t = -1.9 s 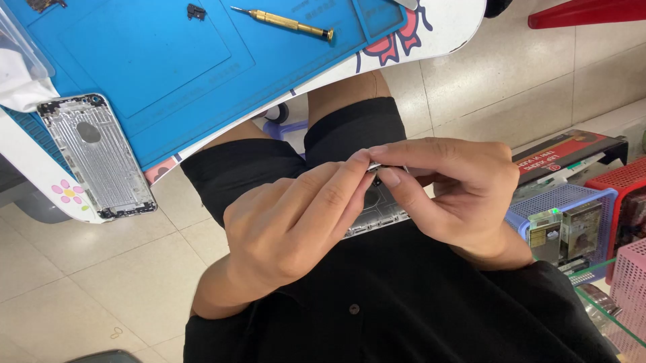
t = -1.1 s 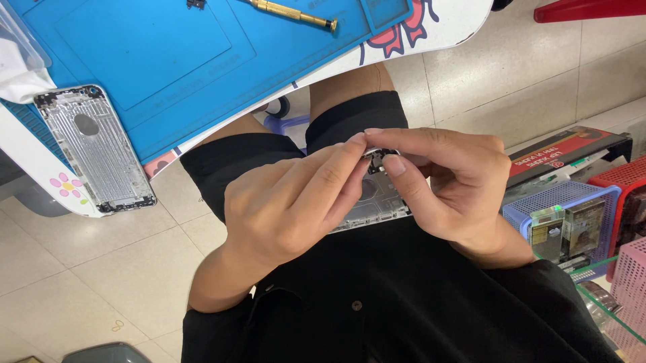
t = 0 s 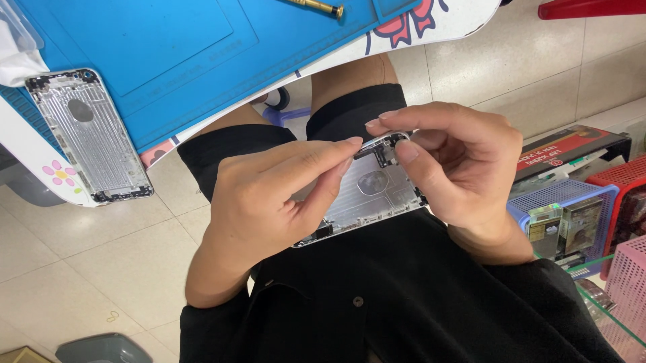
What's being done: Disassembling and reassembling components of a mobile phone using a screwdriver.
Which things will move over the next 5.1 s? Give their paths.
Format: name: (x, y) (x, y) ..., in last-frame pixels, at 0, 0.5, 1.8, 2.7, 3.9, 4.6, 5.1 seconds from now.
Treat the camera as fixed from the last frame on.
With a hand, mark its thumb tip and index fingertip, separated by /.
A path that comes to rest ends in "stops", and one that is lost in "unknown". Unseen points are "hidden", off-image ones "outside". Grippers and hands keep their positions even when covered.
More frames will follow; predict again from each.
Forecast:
silver phone back housing with speaker: (348, 197) (348, 196) (297, 192) (334, 176) (162, 328) outside (131, 302)
left hand: (347, 161)/(355, 139) (344, 157)/(352, 136) (302, 143)/(300, 120) (347, 122)/(354, 101) (145, 288)/(141, 271) (115, 353)/(113, 339) (94, 282)/(93, 266)
right hand: (407, 144)/(395, 115) (394, 153)/(389, 121) (324, 131)/(315, 107) (387, 115)/(372, 65) outside/(98, 254) outside/(91, 316) (151, 288)/(105, 228)

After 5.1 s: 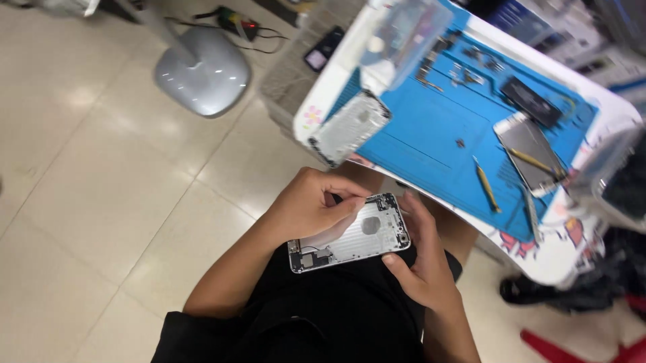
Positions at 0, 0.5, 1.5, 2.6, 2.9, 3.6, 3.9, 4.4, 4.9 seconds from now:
silver phone back housing with speaker: (349, 236) (418, 221) (433, 212) (433, 211) (434, 210) (437, 206) (441, 203) stops
gold precision screwdriver: (487, 187) (487, 187) (491, 222) (491, 215) (492, 217) (478, 271) (476, 277) stops
left hand: (359, 204)/(368, 196) (431, 195)/(435, 190) (444, 190)/(448, 185) stops
right hand: (387, 252)/(410, 196) (488, 223)/(505, 209) (513, 209)/(526, 194) (520, 177)/(509, 175) (519, 181)/(509, 179) (484, 211)/(484, 211) (477, 208)/(482, 209) stops

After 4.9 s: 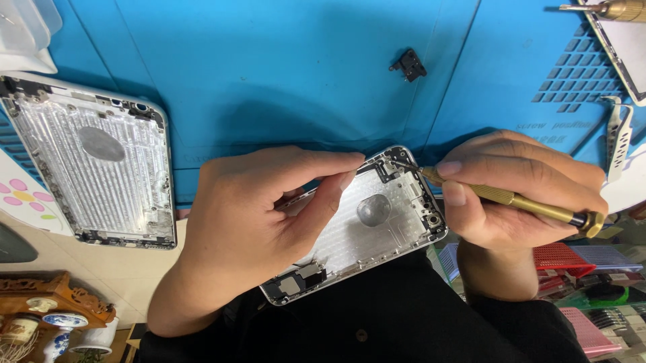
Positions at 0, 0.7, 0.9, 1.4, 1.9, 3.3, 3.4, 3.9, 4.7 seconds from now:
silver phone back housing with speaker: (349, 227) (349, 227) (348, 228) (348, 226) (346, 233) (315, 244) (315, 246) (321, 238) (319, 239)
gold precision screwdriver: (505, 198) (499, 203) (497, 204) (495, 205) (489, 231) (417, 215) (424, 216) (443, 236) (416, 223)
left hand: (346, 175)/(354, 156) (347, 173)/(354, 156) (346, 173)/(354, 156) (346, 173)/(354, 156) (345, 174)/(352, 159) (321, 187)/(324, 179) (320, 190)/(325, 179) (323, 183)/(327, 173) (321, 184)/(325, 174)
right hand: (445, 167)/(462, 157) (440, 172)/(458, 158) (439, 173)/(458, 159) (435, 174)/(453, 160) (424, 199)/(443, 179) (406, 222)/(412, 222) (414, 221)/(425, 227) (420, 214)/(433, 223) (403, 234)/(412, 226)

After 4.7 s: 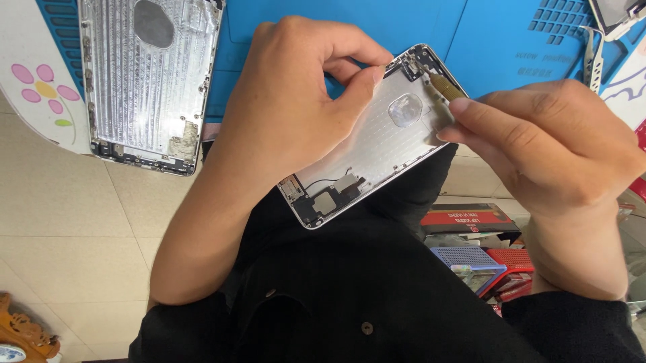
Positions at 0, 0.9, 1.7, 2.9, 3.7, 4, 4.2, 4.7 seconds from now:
silver phone back housing with speaker: (367, 138) (374, 139) (371, 136) (423, 313) (387, 207) (381, 152) (374, 145) (375, 134)
gold precision screwdriver: (466, 105) (494, 83) (484, 100) (469, 257) (496, 245) (504, 222) (501, 211) (504, 212)
left hand: (377, 71)/(380, 63) (377, 69)/(381, 59) (375, 69)/(380, 56) (381, 273)/(405, 247) (362, 160)/(368, 130) (372, 84)/(377, 69) (374, 75)/(391, 57) (373, 65)/(399, 51)
right hand: (449, 127)/(465, 102) (490, 104)/(516, 85) (480, 122)/(511, 102) (464, 249)/(498, 271) (511, 243)/(550, 252) (520, 220)/(555, 227) (516, 210)/(552, 214) (518, 209)/(551, 214)

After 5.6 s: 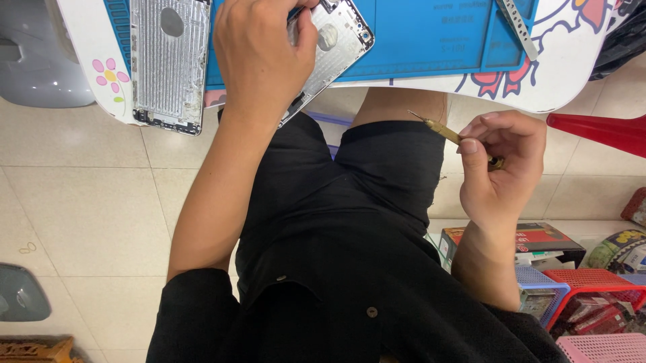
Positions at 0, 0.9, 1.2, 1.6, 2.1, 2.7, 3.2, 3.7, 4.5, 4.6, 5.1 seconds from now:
gold precision screwdriver: (457, 139) (423, 175) (420, 185) (425, 191) (461, 193) (441, 198) (445, 198) (437, 196) stops
left hand: (300, 17)/(306, 3) (381, 183)/(364, 156) (376, 180)/(362, 160) (377, 189)/(371, 174) (383, 204)/(375, 185) (374, 209)/(366, 188) (378, 206)/(370, 189) (376, 216)/(362, 180) (374, 209)/(367, 199) stops
right hand: (465, 136)/(492, 128) (434, 168)/(454, 164) (432, 181)/(450, 175) (438, 183)/(453, 182) (507, 191)/(508, 182) (478, 196)/(490, 187) (477, 199)/(487, 193) (476, 196)/(486, 187) (471, 203)/(481, 188) (471, 203)/(481, 190) (469, 197)/(476, 187)

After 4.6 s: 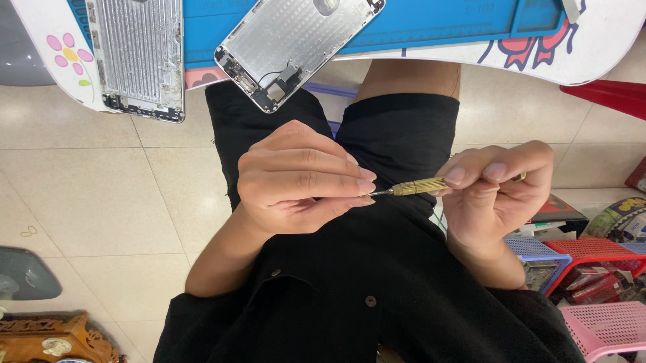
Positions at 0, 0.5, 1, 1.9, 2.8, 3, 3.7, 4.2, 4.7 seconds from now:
silver phone back housing with speaker: (298, 34) (298, 34) (298, 34) (298, 34) outside outside outside stops
gold precision screwdriver: (444, 184) (443, 181) (441, 177) (406, 165) outside outside stops
left hand: (373, 199)/(364, 186) (372, 197)/(364, 184) (372, 191)/(365, 169) (388, 175)/(385, 148) outside outside outside outside outside
right hand: (486, 187)/(498, 171) (484, 179)/(492, 167) (483, 175)/(490, 165) (396, 167)/(411, 152) outside outside outside outside outside

